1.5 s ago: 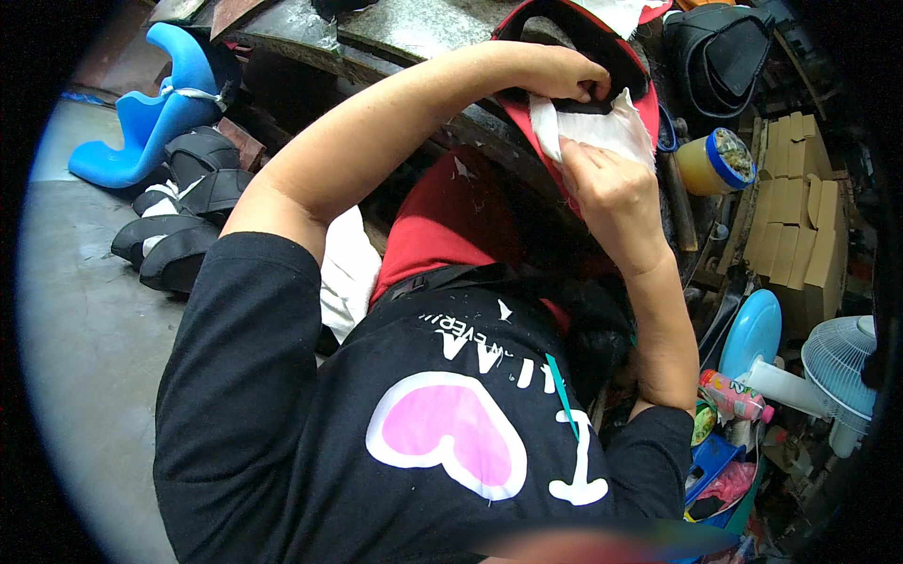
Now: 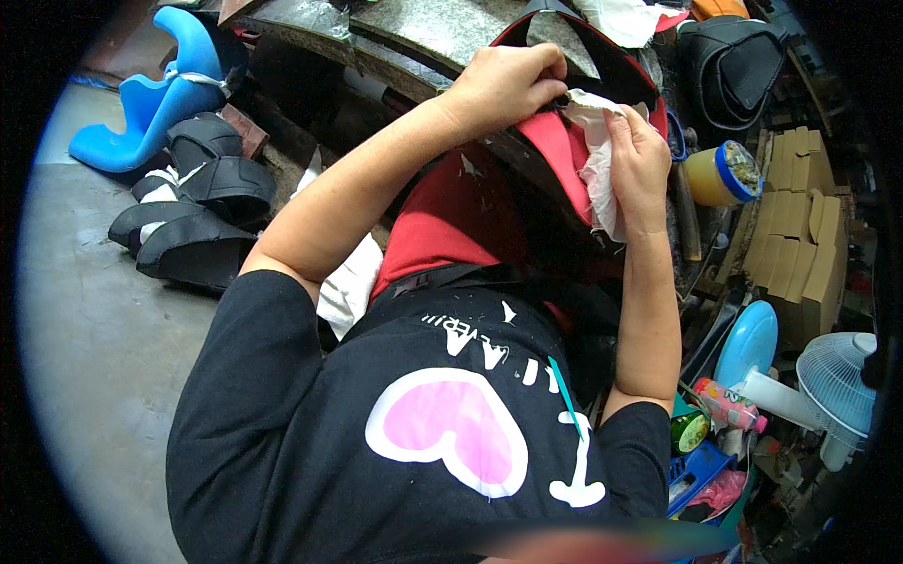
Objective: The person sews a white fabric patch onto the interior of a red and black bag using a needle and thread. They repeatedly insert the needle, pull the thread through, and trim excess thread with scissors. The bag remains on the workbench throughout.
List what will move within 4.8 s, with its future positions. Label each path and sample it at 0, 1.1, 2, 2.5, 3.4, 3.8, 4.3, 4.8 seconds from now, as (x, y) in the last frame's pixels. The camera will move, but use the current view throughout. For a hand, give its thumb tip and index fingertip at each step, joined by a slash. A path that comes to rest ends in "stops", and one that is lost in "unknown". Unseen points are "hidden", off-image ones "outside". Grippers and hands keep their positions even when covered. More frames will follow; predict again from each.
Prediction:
white fabric piece: (598, 155) (614, 152) (610, 142) (574, 171) (628, 152) (651, 133) (643, 142) (649, 157)
left hand: (563, 87)/(554, 71) (563, 50)/(558, 61) (578, 96)/(572, 75) (517, 121)/(528, 115) (563, 120)/(572, 116) (557, 109)/(582, 82) (562, 117)/(564, 102) (543, 114)/(551, 101)
right hand: (607, 105)/(600, 105) (632, 102)/(603, 105) (628, 111)/(604, 116) (585, 134)/(598, 121) (655, 88)/(675, 51) (585, 135)/(594, 115) (592, 147)/(594, 137) (555, 173)/(567, 127)

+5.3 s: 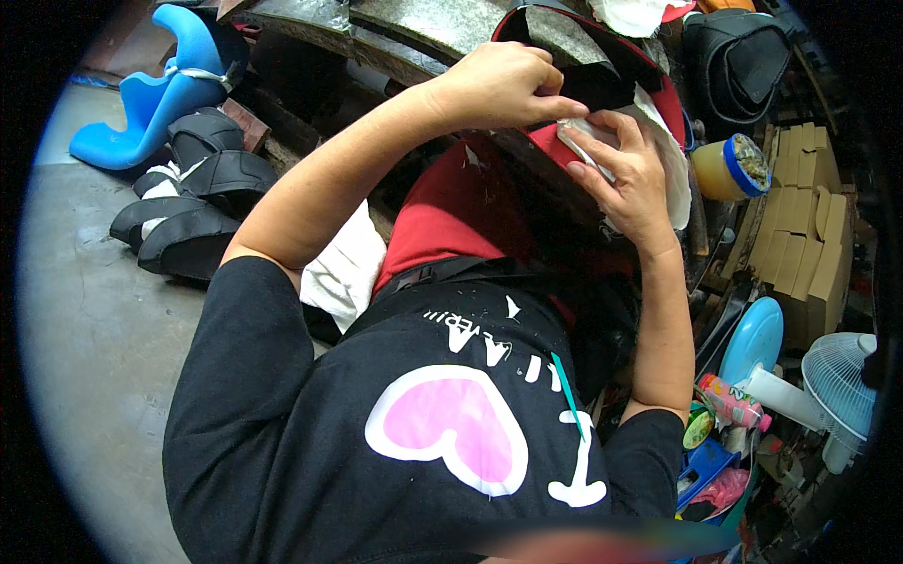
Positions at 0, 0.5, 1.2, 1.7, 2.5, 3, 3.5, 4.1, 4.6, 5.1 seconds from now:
red and black shoe upper: (600, 78) (599, 82) (591, 82) (585, 82) (602, 78) (610, 70) (611, 72) (618, 68) (625, 66) (610, 63)
white fabric piece: (663, 155) (659, 156) (587, 173) (587, 170) (611, 179) (630, 173) (631, 175) (611, 161) (615, 167) (608, 167)
blue-handled scissors: (687, 130) (687, 130) (687, 130) (687, 130) (687, 130) (720, 126) (746, 124) (618, 211) (742, 183) (687, 115)
left hand: (561, 119)/(540, 101) (552, 108)/(545, 103) (539, 127)/(519, 118) (541, 139)/(529, 124) (561, 129)/(575, 114) (561, 115)/(594, 101) (579, 110)/(576, 103) (581, 91)/(583, 84) (601, 61)/(579, 66) (568, 69)/(596, 49)
right hand: (572, 166)/(567, 133) (575, 156)/(581, 146) (586, 162)/(594, 164) (588, 151)/(593, 146) (648, 146)/(643, 129) (669, 94)/(670, 81) (740, 158)/(754, 131) (608, 251)/(642, 215) (730, 202)/(739, 186) (685, 90)/(682, 81)

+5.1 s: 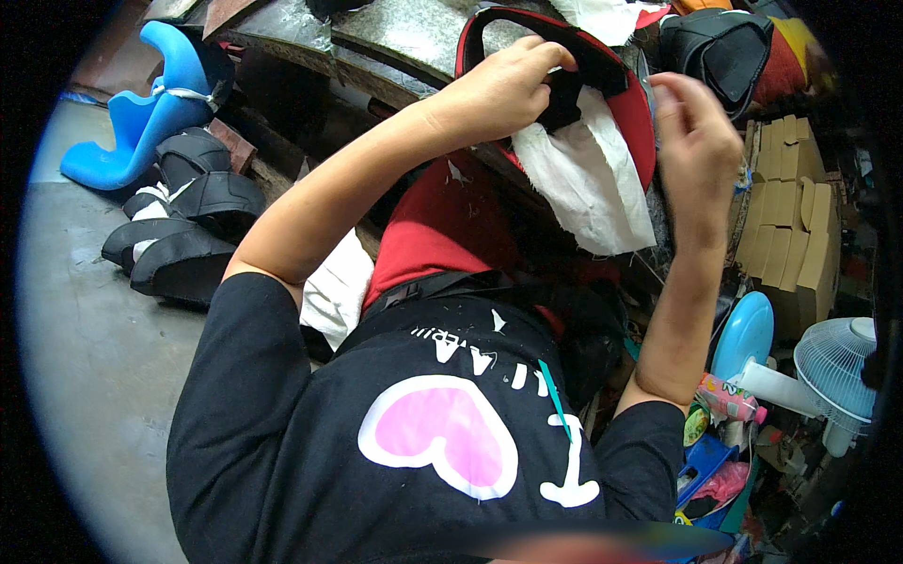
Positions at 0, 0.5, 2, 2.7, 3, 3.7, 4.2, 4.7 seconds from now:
red and black shoe upper: (586, 73) (591, 90) (579, 93) (580, 91) (579, 91) (571, 91) (563, 96) (572, 96)
white fabric piece: (587, 176) (581, 157) (590, 169) (588, 166) (613, 161) (624, 168) (624, 167) (588, 196)
left hand: (545, 82)/(571, 60) (545, 117)/(579, 79) (536, 137)/(536, 118) (543, 113)/(538, 100) (546, 113)/(546, 103) (515, 135)/(534, 107) (515, 121)/(512, 115) (515, 170)/(524, 156)
right hand: (660, 95)/(656, 86) (577, 148)/(594, 109) (598, 138)/(579, 135) (590, 141)/(585, 134) (521, 201)/(517, 177) (526, 180)/(524, 149) (520, 187)/(526, 147) (580, 145)/(571, 125)

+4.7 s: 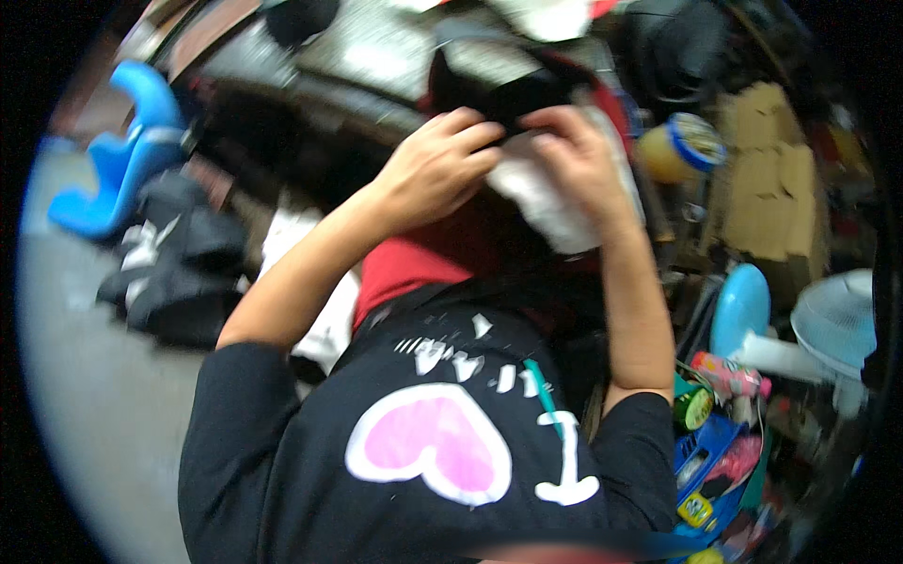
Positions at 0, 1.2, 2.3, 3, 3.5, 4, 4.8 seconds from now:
red and black shoe upper: (525, 93) (504, 74) (502, 68) (514, 66) (502, 73) (499, 76) (532, 92)
white fabric piece: (553, 190) (510, 185) (516, 182) (535, 186) (535, 193) (533, 203) (534, 186)
plastic jug of yellowish liquid: hidden hidden (797, 443) (813, 446) (746, 51) (737, 15) hidden
left hand: (478, 174)/(484, 160) (473, 162)/(486, 124) (477, 161)/(492, 124) (506, 166)/(505, 131) (508, 173)/(504, 134) (505, 181)/(506, 139) (506, 130)/(510, 92)
right hand: (538, 140)/(528, 122) (797, 423)/(797, 433) (810, 459)/(806, 462) unknown

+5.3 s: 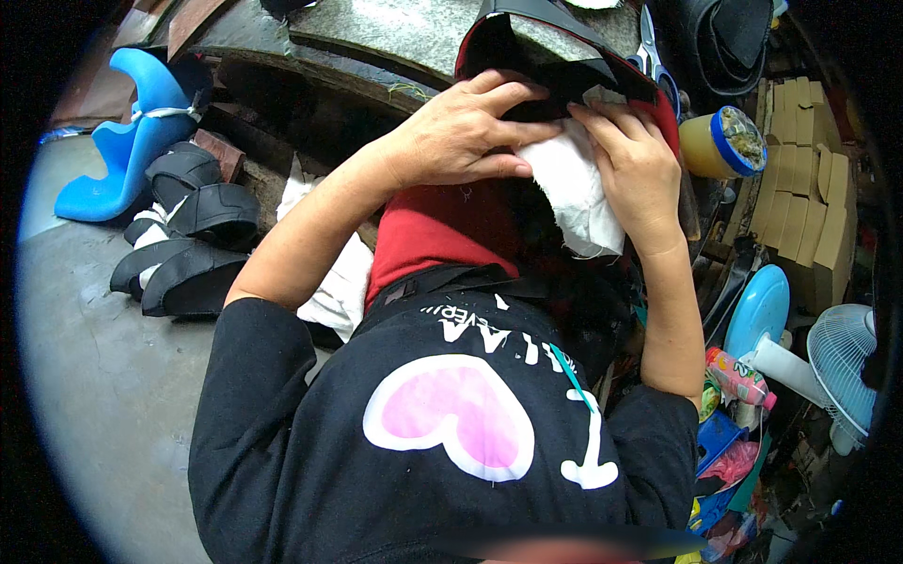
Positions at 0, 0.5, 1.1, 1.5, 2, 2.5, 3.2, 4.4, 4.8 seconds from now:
red and black shoe upper: (564, 73) (552, 65) (574, 36) (562, 13) (564, 28) (561, 30) (561, 30) (610, 88) (619, 102)
white fabric piece: (576, 186) (557, 166) (583, 152) (565, 165) (561, 165) (561, 172) (569, 172) (549, 185) (534, 191)
left hand: (524, 170)/(553, 130) (515, 109)/(496, 88) (548, 89)/(574, 48) (556, 115)/(597, 64) (557, 118)/(597, 69) (557, 123)/(582, 103) (577, 107)/(591, 87) (598, 99)/(583, 72) (594, 118)/(592, 95)
right hand: (594, 137)/(585, 107) (595, 143)/(599, 112) (615, 89)/(609, 88) (611, 76)/(610, 92) (615, 75)/(615, 97) (611, 87)/(623, 87) (641, 79)/(643, 76) (624, 104)/(612, 96) (622, 119)/(607, 103)

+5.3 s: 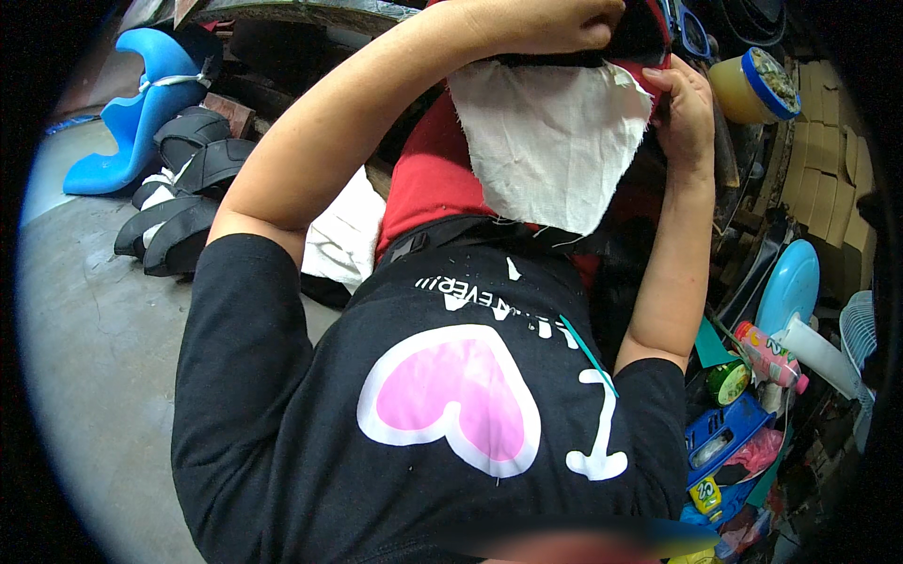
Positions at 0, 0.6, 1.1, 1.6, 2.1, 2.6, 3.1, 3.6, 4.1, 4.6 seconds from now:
red and black shoe upper: (632, 35) (644, 29) (637, 15) (641, 20) (644, 24) (647, 18) (648, 18) (617, 13) (628, 2) (631, 12)
left hand: (604, 37)/(592, 26) (608, 51)/(599, 38) (613, 47)/(602, 36) (613, 43)/(607, 35) (605, 47)/(602, 34) (617, 60)/(611, 42) (631, 55)/(617, 40) (596, 22)/(593, 8) (605, 41)/(599, 20) (610, 62)/(616, 17)
right hand: (647, 68)/(629, 57) (628, 61)/(615, 52) (637, 54)/(636, 46) (628, 57)/(635, 47) (616, 57)/(627, 51) (631, 56)/(635, 52) (629, 60)/(633, 57) (615, 24)/(619, 35) (647, 47)/(652, 36) (628, 63)/(654, 67)

